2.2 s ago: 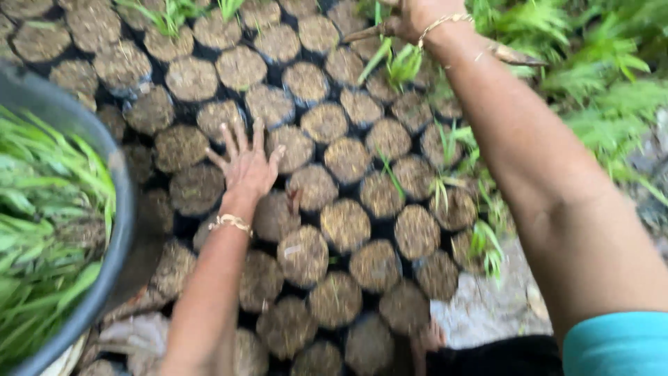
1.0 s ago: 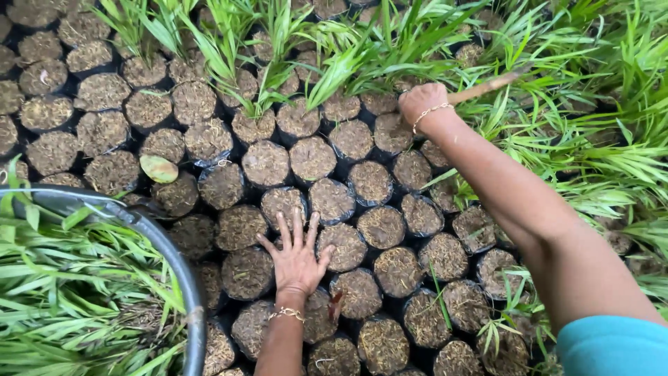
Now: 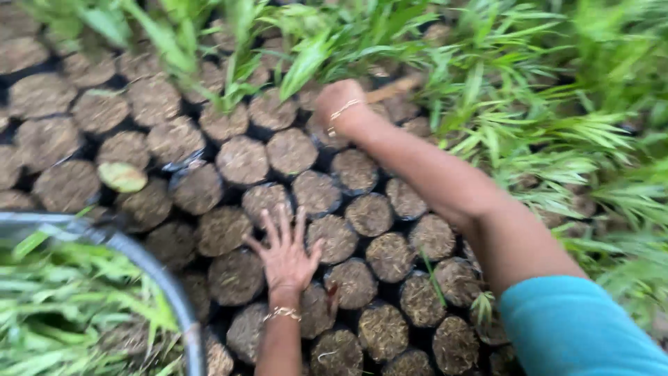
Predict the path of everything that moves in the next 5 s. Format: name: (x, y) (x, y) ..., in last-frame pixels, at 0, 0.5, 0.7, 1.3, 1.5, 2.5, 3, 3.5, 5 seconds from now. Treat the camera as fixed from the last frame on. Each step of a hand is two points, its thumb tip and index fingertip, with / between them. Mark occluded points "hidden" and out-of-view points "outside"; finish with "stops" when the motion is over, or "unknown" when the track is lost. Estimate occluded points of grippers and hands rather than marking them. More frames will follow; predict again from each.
forked wooden stick: (374, 96) (331, 124) (335, 131) (292, 107) (257, 143) (288, 181) (393, 150) (398, 166) (488, 138)
left hand: (321, 243)/(302, 210) (320, 245)/(302, 212) (319, 242)/(301, 209) (322, 240)/(304, 208) (321, 242)/(302, 217) (320, 244)/(303, 218) (320, 242)/(301, 209) (350, 225)/(329, 199) (429, 184)/(409, 157)
right hand: (324, 107)/(327, 111) (296, 149)/(299, 154) (303, 148)/(309, 149) (241, 129)/(248, 133) (225, 169)/(225, 169) (250, 208)/(254, 213) (335, 170)/(339, 171) (344, 190)/(347, 190) (434, 142)/(432, 144)

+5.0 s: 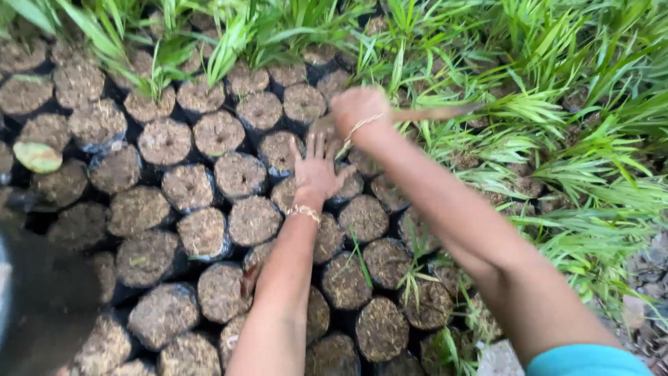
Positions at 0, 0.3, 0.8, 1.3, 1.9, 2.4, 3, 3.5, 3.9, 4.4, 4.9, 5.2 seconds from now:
forked wooden stick: (404, 115) (425, 145) (426, 170) (415, 220) (367, 171) (368, 164) (298, 209) (264, 192) (251, 208) (335, 250) (424, 234) (378, 238)
left hand: (353, 166)/(336, 141) (331, 206)/(333, 190) (354, 214)/(349, 193) (370, 260)/(365, 240) (312, 230)/(306, 206) (313, 231)/(308, 208) (271, 263)/(264, 233) (225, 269)/(219, 245) (230, 259)/(219, 235) (282, 319)/(283, 285) (274, 302)/(281, 283) (310, 337)/(325, 329)
right hand: (349, 120)/(352, 124) (370, 161)/(373, 155) (366, 173)/(373, 173) (360, 228)/(364, 222) (308, 179)/(314, 176) (292, 170)/(299, 166) (251, 225)/(256, 227) (198, 217)/(210, 209) (190, 226)/(202, 223) (274, 266)/(284, 263) (343, 245)/(353, 236) (319, 240)/(321, 238)

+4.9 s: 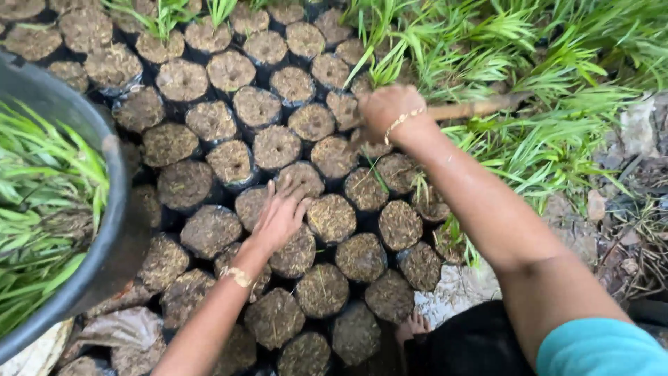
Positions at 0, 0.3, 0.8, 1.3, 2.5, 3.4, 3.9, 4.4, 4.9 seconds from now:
forked wooden stick: (440, 112) (394, 140) (470, 126) (425, 176) (388, 188) (300, 182) (457, 170) (489, 228) (590, 258)
left hand: (312, 201)/(313, 188) (349, 219)/(360, 212) (371, 188)/(352, 166) (387, 225)/(378, 199) (313, 296)/(303, 253) (283, 239)/(275, 215) (296, 221)/(279, 205) (418, 269)/(415, 239) (427, 280)/(414, 247)
right hand: (371, 134)/(378, 128) (343, 146)/(342, 148) (377, 166)/(400, 154) (371, 180)/(374, 183) (315, 228)/(329, 223) (255, 200)/(260, 200) (335, 221)/(374, 202) (423, 217)/(428, 226) (479, 254)/(499, 254)

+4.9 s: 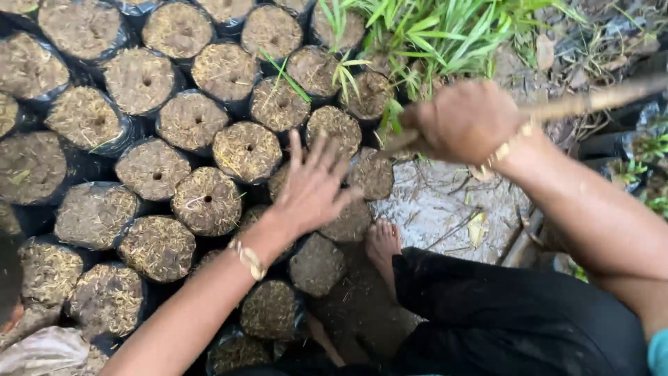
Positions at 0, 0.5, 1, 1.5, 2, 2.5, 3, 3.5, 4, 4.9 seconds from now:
forked wooden stick: (532, 113) (448, 154) (413, 136) (430, 142) (409, 194) (427, 159) (311, 203) (447, 188) (395, 213) (221, 173)
left hand: (368, 195)/(349, 162) (379, 227)/(376, 188) (326, 246)/(317, 205) (327, 225)/(312, 186) (351, 272)/(350, 232) (300, 294)/(296, 255) (292, 287)/(279, 249) (328, 331)/(330, 284) (338, 324)/(330, 276) (213, 275)/(186, 245)
right hand: (414, 147)/(437, 141) (386, 174)/(391, 181) (328, 181)/(328, 174) (346, 184)/(359, 190) (354, 224)/(343, 218) (350, 210)/(332, 216) (282, 261)/(284, 247) (381, 244)/(364, 243) (340, 264)/(333, 262) (177, 243)/(190, 237)

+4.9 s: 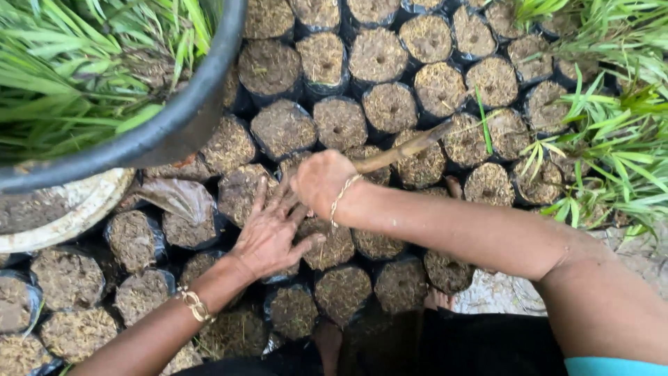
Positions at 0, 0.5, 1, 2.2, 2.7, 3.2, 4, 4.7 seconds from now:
forked wooden stick: (371, 164) (444, 230) (507, 245) (442, 250) (425, 260) stops
bunch of green seedlings: (110, 52) (110, 52) (110, 52) (110, 52) (31, 30) (46, 63) (354, 91) (340, 120)
left hand: (325, 238)/(316, 200) (327, 293)/(342, 254) (326, 305)/(333, 267) (275, 147)/(284, 131) (86, 158)/(146, 74) (434, 305)/(423, 286) (354, 164)/(425, 107) (352, 183)/(341, 191)
right hand: (313, 195)/(321, 196) (383, 260)/(336, 232) (372, 301)/(384, 261) (428, 268)/(409, 261) (457, 234)/(435, 164) (472, 230)/(456, 153) (587, 194)/(583, 118) (428, 130)/(405, 141)

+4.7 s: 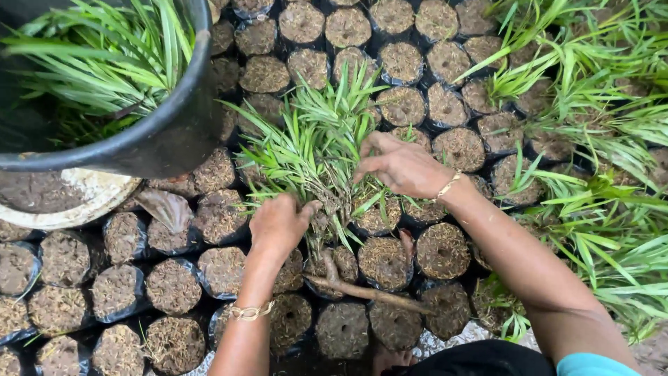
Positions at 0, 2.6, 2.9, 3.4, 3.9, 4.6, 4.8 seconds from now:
single green seedling: hidden (393, 141) (474, 29) outside (445, 17) outside hidden
single green seedling: hidden hidden hidden hidden hidden (330, 108) (388, 30)
left hand: (313, 211)/(305, 217) (314, 165)/(300, 138) (335, 197)/(312, 195) (327, 220)/(313, 210) (315, 210)/(308, 193) (320, 150)/(303, 116) (348, 239)/(335, 241)
right hand: (379, 174)/(358, 180) (366, 114)/(356, 114) (435, 7)/(436, 7) outside/(399, 6) (391, 6)/outside (312, 102)/(306, 103) outside/(373, 12)

